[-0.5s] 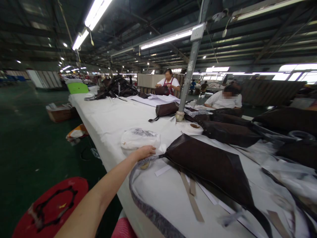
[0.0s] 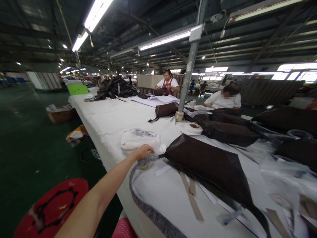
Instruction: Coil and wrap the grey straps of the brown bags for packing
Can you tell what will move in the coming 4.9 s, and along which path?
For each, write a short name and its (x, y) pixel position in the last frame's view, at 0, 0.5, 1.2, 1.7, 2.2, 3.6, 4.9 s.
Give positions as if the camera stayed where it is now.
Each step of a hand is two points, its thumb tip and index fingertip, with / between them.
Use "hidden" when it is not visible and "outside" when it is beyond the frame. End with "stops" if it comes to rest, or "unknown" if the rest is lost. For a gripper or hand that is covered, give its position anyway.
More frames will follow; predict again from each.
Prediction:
brown bag with grey strap: (208, 165) (210, 165) (214, 163) (214, 163) (217, 165) (217, 166) (208, 160)
clear plastic sleeve: (155, 152) (189, 176) outside outside outside outside outside
left hand: (153, 152)/(154, 155) (190, 174)/(184, 175) outside outside outside outside outside

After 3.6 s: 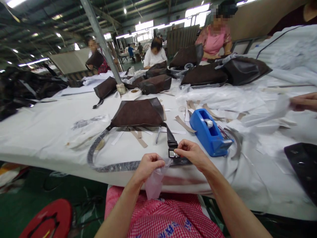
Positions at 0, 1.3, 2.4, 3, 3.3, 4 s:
clear plastic sleeve: (156, 180) (161, 181) (172, 176) (167, 174) (165, 172) (172, 174)
left hand: (165, 164)/(162, 165) (163, 153)/(166, 155) (174, 152)/(171, 152) (170, 147)/(162, 137) (168, 149)/(161, 137) (171, 155)/(169, 151)
right hand: (173, 150)/(179, 151) (163, 141)/(169, 143) (169, 139)/(172, 140) (170, 140)/(172, 140) (169, 142)/(172, 142) (170, 140)/(174, 141)

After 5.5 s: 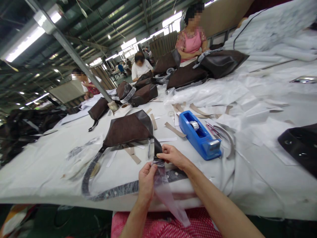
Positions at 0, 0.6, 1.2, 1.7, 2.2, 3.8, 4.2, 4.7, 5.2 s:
brown bag with grey strap: (130, 129) (128, 130) (128, 132) (128, 131) (128, 131) (126, 135) (124, 137) stops
clear plastic sleeve: (167, 193) (162, 192) (155, 193) (154, 190) (156, 190) (132, 200) (120, 198) (112, 203) (107, 194)
left hand: (158, 164)/(159, 164) (159, 160)/(156, 159) (160, 159)/(157, 162) (157, 162)/(159, 169) (156, 163)/(158, 162) (154, 163)/(153, 167) (162, 178)/(154, 160) (163, 194)/(156, 174) (163, 182)/(160, 178)
right hand: (156, 155)/(163, 154) (156, 155)/(163, 158) (156, 153)/(163, 156) (157, 151)/(163, 155) (157, 150)/(164, 154) (153, 160)/(158, 159) (150, 154)/(158, 157) (145, 146)/(151, 149) (145, 147)/(150, 149)

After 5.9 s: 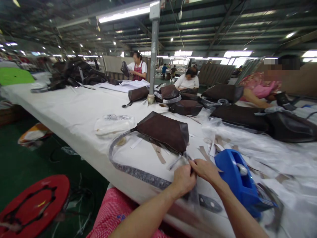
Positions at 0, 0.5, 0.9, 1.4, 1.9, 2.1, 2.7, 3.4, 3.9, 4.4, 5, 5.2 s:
clear plastic sleeve: (191, 178) (205, 172) (202, 167) stops
left hand: (195, 172)/(195, 173) (175, 192)/(176, 189) (165, 187)/(167, 187) (154, 185)/(154, 184) (157, 194)/(159, 195) (164, 199)/(169, 196) (174, 186)/(167, 191) (173, 187)/(172, 192) (170, 179)/(166, 186) (175, 192)/(176, 187) (174, 190)/(178, 195) (166, 178)/(171, 181)
right hand: (191, 160)/(194, 169) (195, 156)/(196, 161) (200, 174)/(202, 165) (193, 187)/(185, 187) (191, 215)/(187, 218) (196, 211)/(190, 214) (212, 177)/(199, 173) (191, 173)/(177, 170) (200, 181)/(203, 168) (184, 175)/(182, 169) (178, 181)/(176, 176) (183, 176)/(182, 170)

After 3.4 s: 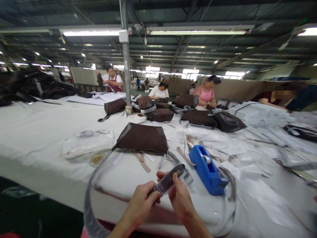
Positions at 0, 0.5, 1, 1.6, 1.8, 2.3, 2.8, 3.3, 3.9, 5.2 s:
left hand: (159, 192)/(159, 198) (156, 185)/(153, 195) (162, 197)/(162, 192) (160, 196)/(164, 199) (152, 186)/(157, 188) (162, 191)/(164, 191) (160, 193)/(161, 183) (166, 194)/(169, 186) (170, 194)/(172, 191) (171, 195)/(169, 188)
right hand: (172, 174)/(161, 175) (180, 179)/(180, 166) (167, 178)/(164, 172) (163, 184)/(160, 181) (166, 179)/(165, 174) (164, 179)/(167, 186) (169, 185)/(167, 191) (173, 185)/(170, 190) (180, 186)/(174, 183) (172, 183)/(170, 185)

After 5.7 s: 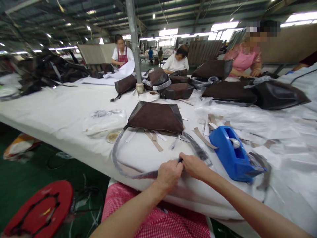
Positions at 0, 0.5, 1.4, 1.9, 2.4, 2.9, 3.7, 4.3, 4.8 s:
clear plastic sleeve: (198, 148) (198, 148) (198, 148) (198, 148) (198, 148) (198, 148) (198, 148) (198, 148) (200, 140)
left hand: (181, 172)/(179, 169) (178, 170)/(177, 169) (177, 169)/(175, 167) (177, 172)/(175, 166) (174, 172)/(172, 166) (167, 165)/(166, 164) (164, 168)/(164, 167) stops
right hand: (184, 162)/(181, 162) (183, 161)/(181, 162) (181, 160)/(174, 154) (180, 160)/(171, 154) (176, 159)/(172, 158) (171, 156)/(169, 156) (169, 157)/(163, 155) (164, 159)/(161, 158) (204, 136)/(196, 137)

